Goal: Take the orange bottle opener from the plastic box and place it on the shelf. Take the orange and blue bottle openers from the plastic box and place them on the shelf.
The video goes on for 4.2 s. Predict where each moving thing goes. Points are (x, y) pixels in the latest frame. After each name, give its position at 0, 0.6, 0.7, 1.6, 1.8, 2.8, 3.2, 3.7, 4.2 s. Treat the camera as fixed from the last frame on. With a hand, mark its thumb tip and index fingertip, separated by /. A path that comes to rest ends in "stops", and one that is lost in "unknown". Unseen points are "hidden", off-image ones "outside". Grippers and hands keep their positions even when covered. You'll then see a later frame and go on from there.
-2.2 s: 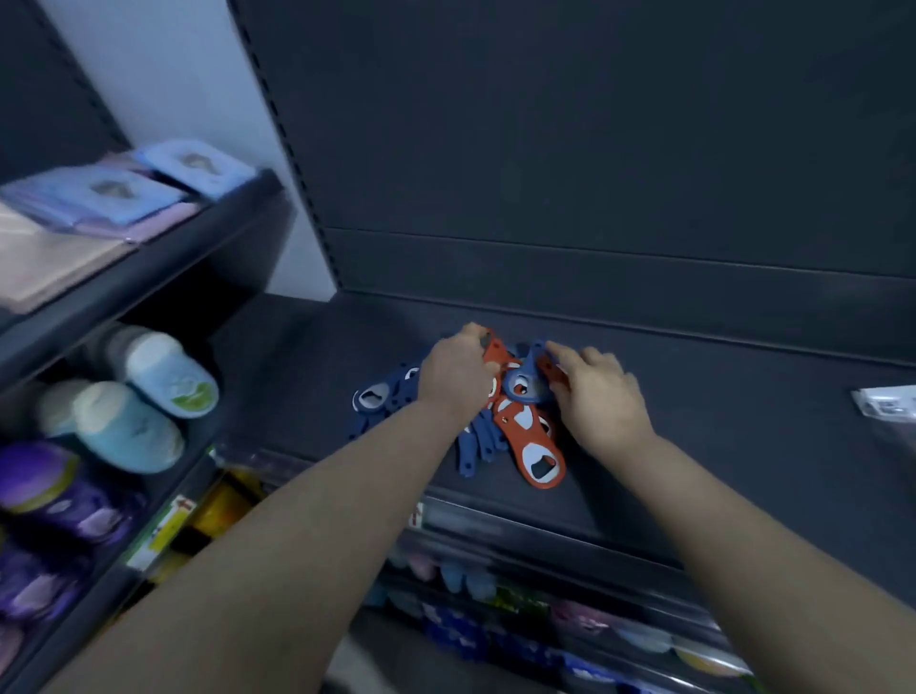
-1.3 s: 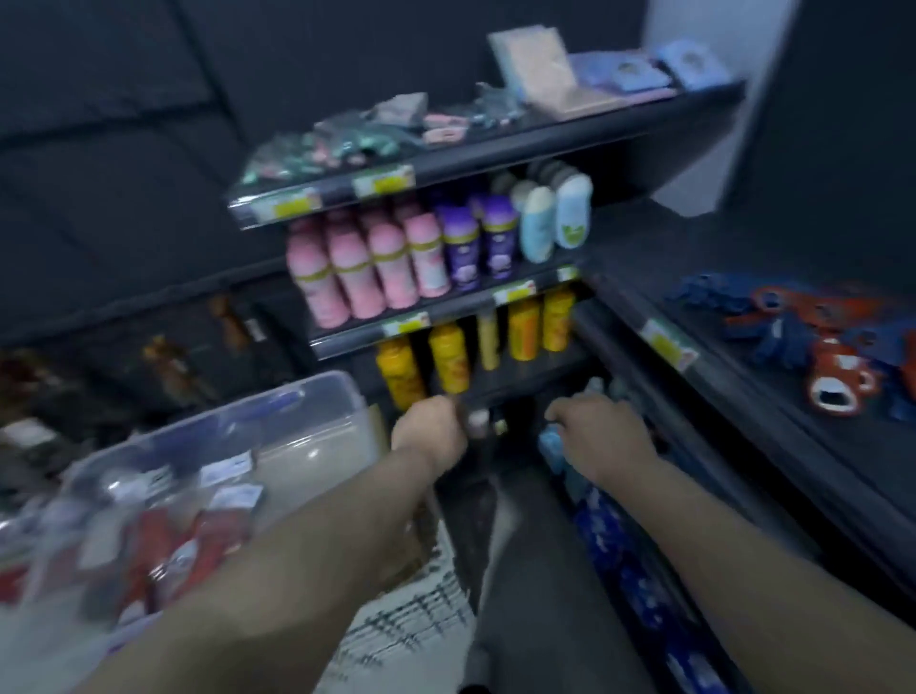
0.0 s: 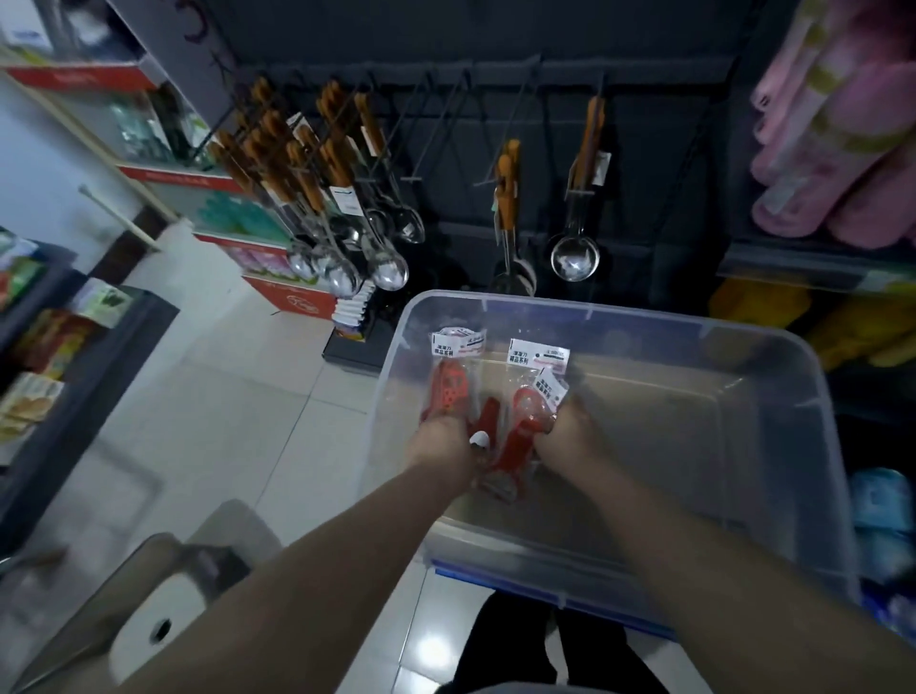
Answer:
packaged orange peelers: (451, 384) (496, 384) (504, 388) outside hidden hidden hidden hidden hidden
packaged orange peelers: (527, 418) (594, 418) (595, 418) outside hidden hidden hidden hidden hidden
left hand: (480, 447)/(462, 409) (486, 397)/(456, 383) (495, 401)/(466, 383) outside unknown
right hand: (532, 433)/(549, 406) (592, 415)/(607, 407) (594, 413)/(607, 406) outside unknown

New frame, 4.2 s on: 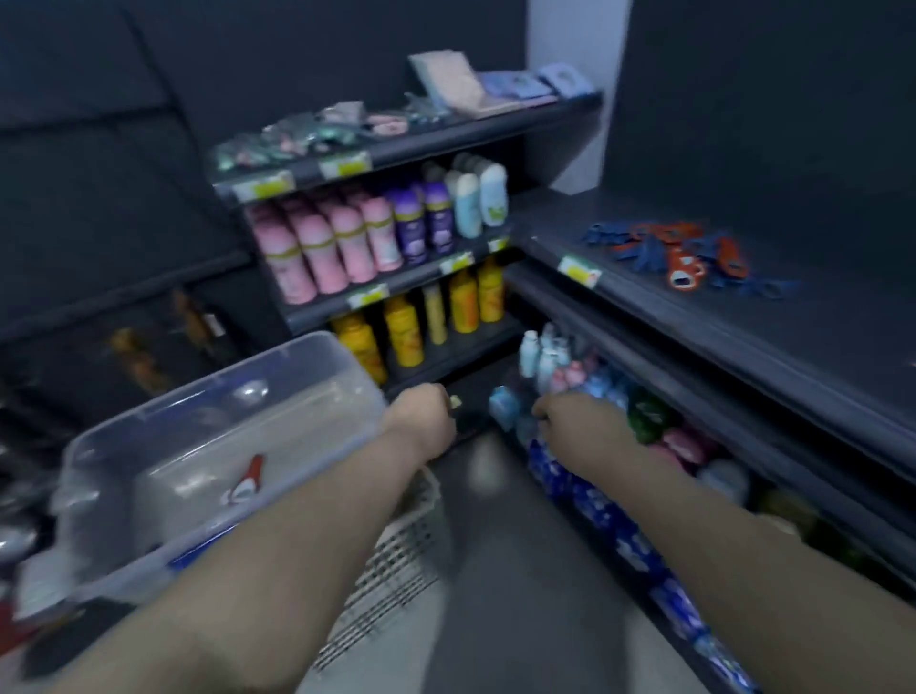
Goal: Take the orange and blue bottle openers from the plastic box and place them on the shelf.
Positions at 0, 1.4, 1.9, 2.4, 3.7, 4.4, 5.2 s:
orange bottle opener with tag: hidden (238, 495) (245, 475) (246, 477) (289, 471) (297, 425) (633, 281)
orange bottle opener: (246, 484) (246, 484) (182, 576) hidden (240, 487) (263, 434) (587, 265)
blue bottle opener: hidden (72, 474) (72, 474) (72, 474) (162, 423) (168, 384) (565, 247)
left hand: (447, 414)/(448, 417) (166, 501)/(172, 495) (194, 528)/(185, 526) (160, 528)/(160, 529) (251, 484)/(226, 502) (257, 429)/(251, 430) (583, 250)/(578, 263)
right hand: (550, 414)/(539, 412) (239, 482)/(235, 473) (236, 478)/(248, 473) (238, 471)/(248, 471) (284, 464)/(290, 465) (297, 422)/(300, 422) (644, 279)/(642, 269)

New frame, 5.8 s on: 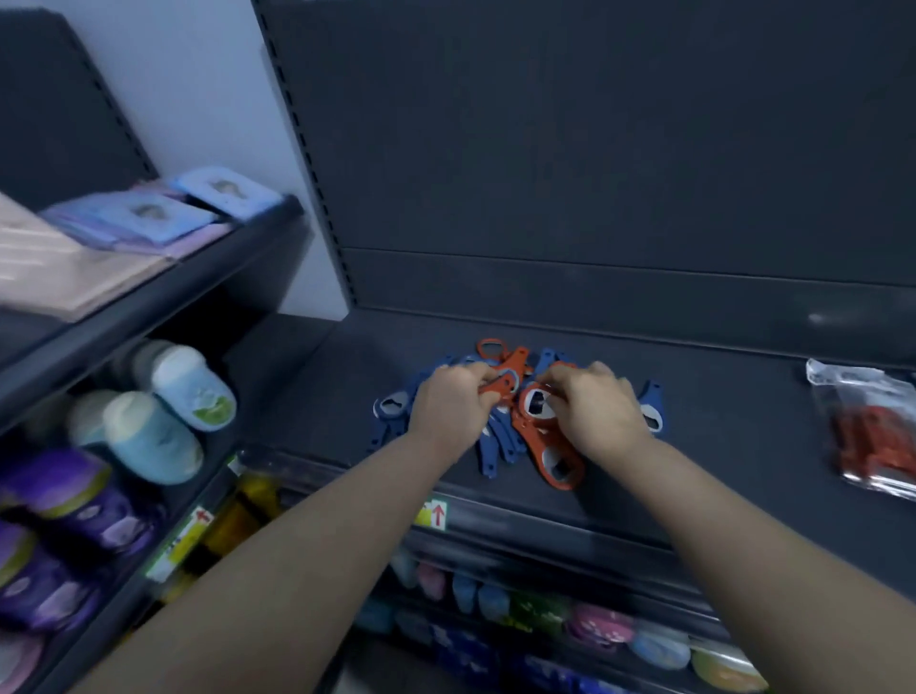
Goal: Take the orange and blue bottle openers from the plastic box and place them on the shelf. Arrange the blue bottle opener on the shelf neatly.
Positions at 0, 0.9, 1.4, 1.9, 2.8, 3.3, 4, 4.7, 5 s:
pile of orange and blue bottle openers: (515, 411) (625, 415) (664, 430) (684, 427) stops
blue bottle opener: hidden hidden hidden (574, 405) (451, 364) (423, 348) (419, 352) (426, 344) (426, 344)
blue bottle opener: hidden hidden (642, 416) (616, 417) (498, 383) (447, 351) (413, 374) (421, 356) (421, 356)
blue bottle opener: hidden hidden hidden hidden (481, 410) (481, 410) (486, 414) (491, 418) (448, 406)
left hand: (498, 389)/(495, 374) (571, 384)/(552, 357) (567, 373)/(569, 355) (591, 394)/(587, 387) (453, 380)/(441, 357) (392, 341)/(415, 303) (409, 345)/(416, 332) (487, 413)/(503, 385) (436, 416)/(454, 386)
right hand: (556, 393)/(541, 373) (603, 415)/(611, 361) (685, 410)/(665, 374) (631, 405)/(637, 387) (508, 377)/(525, 372) (455, 346)/(468, 345) (427, 383)/(432, 360) (535, 389)/(526, 377) (459, 407)/(466, 397)

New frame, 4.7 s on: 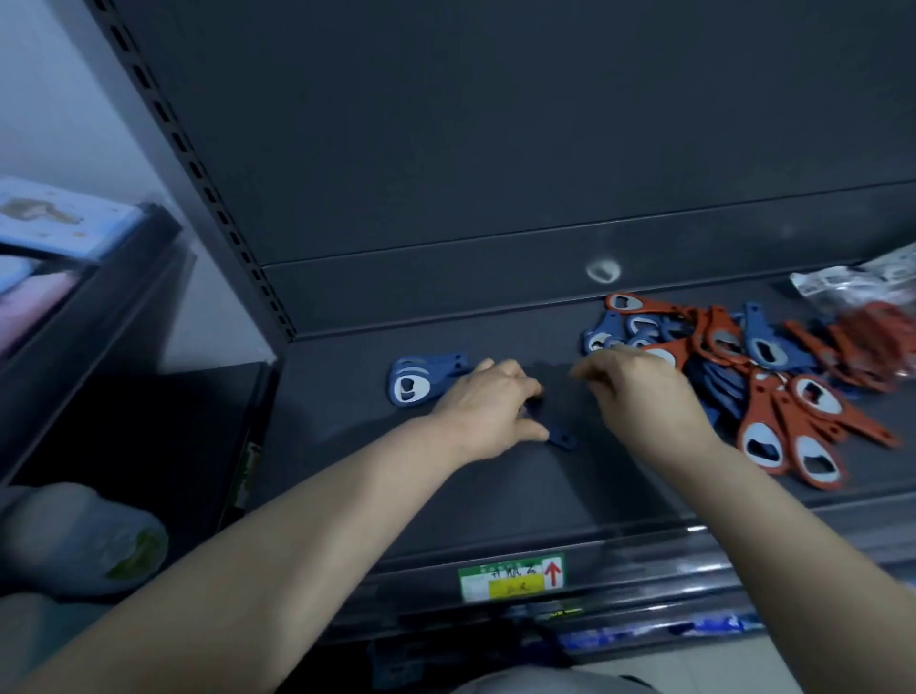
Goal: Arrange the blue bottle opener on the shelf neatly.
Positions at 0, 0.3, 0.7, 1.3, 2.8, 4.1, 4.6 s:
blue bottle opener: (541, 428) (486, 431) (433, 392) (423, 393) stops
blue bottle opener: hidden hidden hidden hidden (612, 364) (434, 406) (423, 404)
blue bottle opener: hidden hidden hidden hidden (665, 354) (484, 459) (421, 413)
left hand: (547, 426)/(542, 386) (484, 450)/(484, 405) (435, 400)/(425, 366) (645, 373)/(649, 351) (620, 360)/(618, 338) (439, 424)/(432, 380) (366, 386)/(377, 367)
right hand: (595, 381)/(576, 370) (514, 431)/(513, 415) (468, 386)/(463, 370) (701, 386)/(686, 355) (687, 388)/(691, 345) (497, 452)/(482, 426) (428, 411)/(433, 396)

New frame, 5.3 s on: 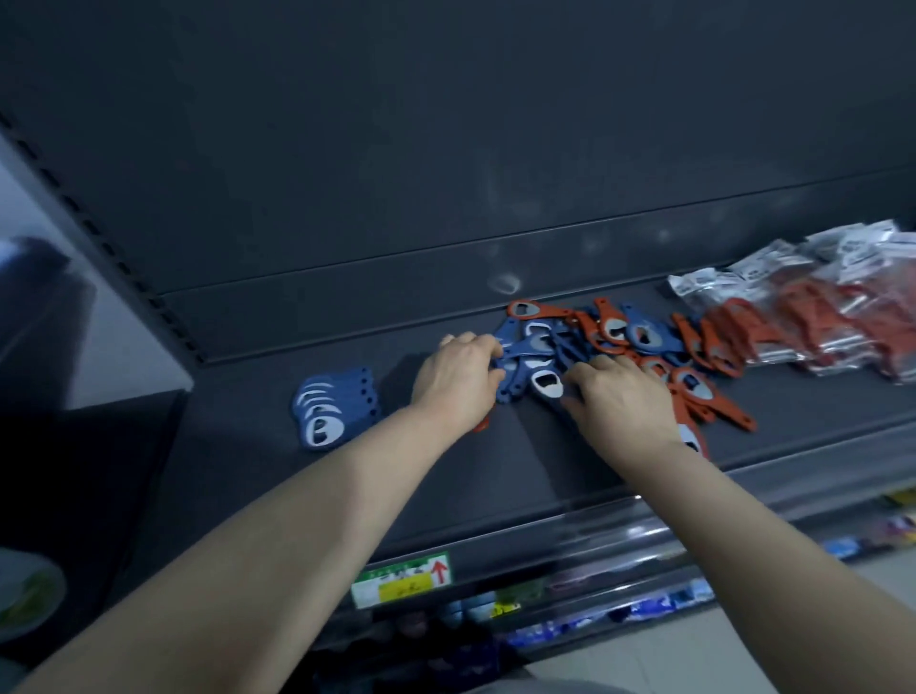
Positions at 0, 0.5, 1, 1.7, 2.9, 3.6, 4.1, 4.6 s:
blue bottle opener: (512, 375) (543, 366) (544, 371) (423, 370) (322, 450) (328, 439) hidden hidden
blue bottle opener: (548, 384) (561, 404) (571, 407) (464, 378) (329, 460) (330, 473) hidden hidden
blue bottle opener: hidden hidden hidden hidden (508, 368) (508, 368) (508, 368) (501, 342)
left hand: (500, 363)/(498, 346) (538, 385)/(511, 355) (555, 380)/(539, 330) (423, 365)/(425, 368) (323, 488)/(298, 433) (345, 461)/(323, 412) (490, 340)/(483, 328) (504, 350)/(478, 350)
right hand: (568, 396)/(571, 382) (599, 407)/(583, 381) (613, 412)/(608, 385) (482, 381)/(495, 377) (343, 447)/(346, 422) (357, 461)/(365, 423) (538, 380)/(544, 373) (550, 382)/(558, 352)

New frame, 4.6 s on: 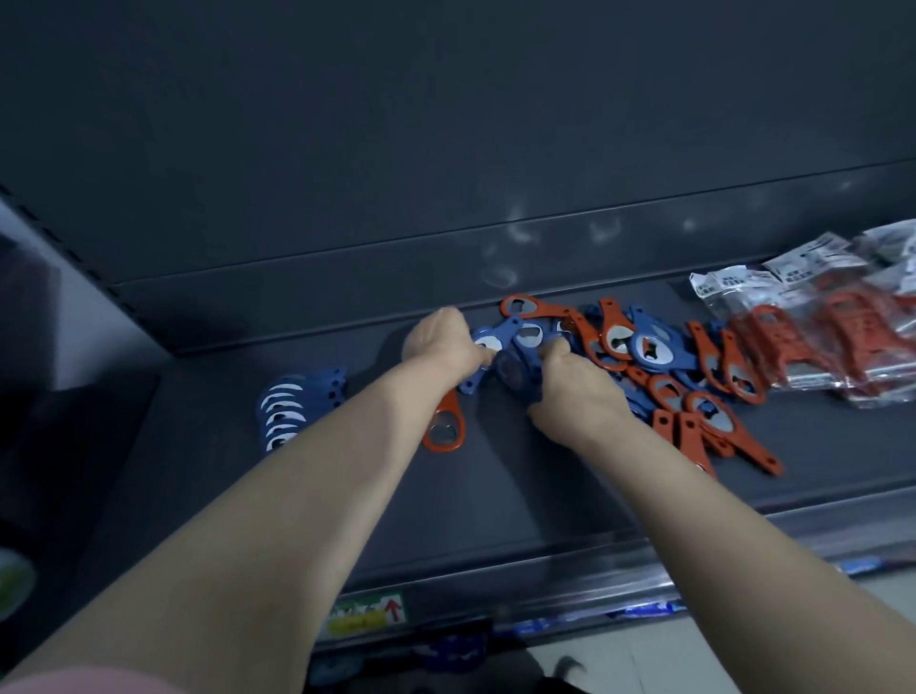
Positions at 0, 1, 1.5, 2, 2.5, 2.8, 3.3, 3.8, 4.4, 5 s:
blue bottle opener: (487, 348) (262, 508) (269, 501) (259, 503) (252, 518) (254, 518) (255, 513) (263, 500) (268, 504) (279, 484)
blue bottle opener: (518, 372) (310, 505) (290, 504) (292, 503) (288, 519) (291, 522) (293, 516) (289, 508) (299, 510) (288, 497)
left hand: (492, 356)/(462, 353) (282, 521)/(259, 493) (264, 474)/(251, 462) (292, 521)/(273, 471) (285, 535)/(263, 487) (287, 540)/(267, 481) (288, 533)/(269, 478) (281, 485)/(265, 459) (290, 465)/(283, 445) (294, 529)/(290, 471)
right hand: (538, 397)/(551, 362) (350, 500)/(332, 486) (320, 501)/(318, 447) (320, 444)/(354, 433) (304, 490)/(323, 450) (315, 473)/(320, 457) (287, 475)/(318, 463) (301, 507)/(308, 455) (376, 523)/(352, 506) (326, 503)/(334, 461)

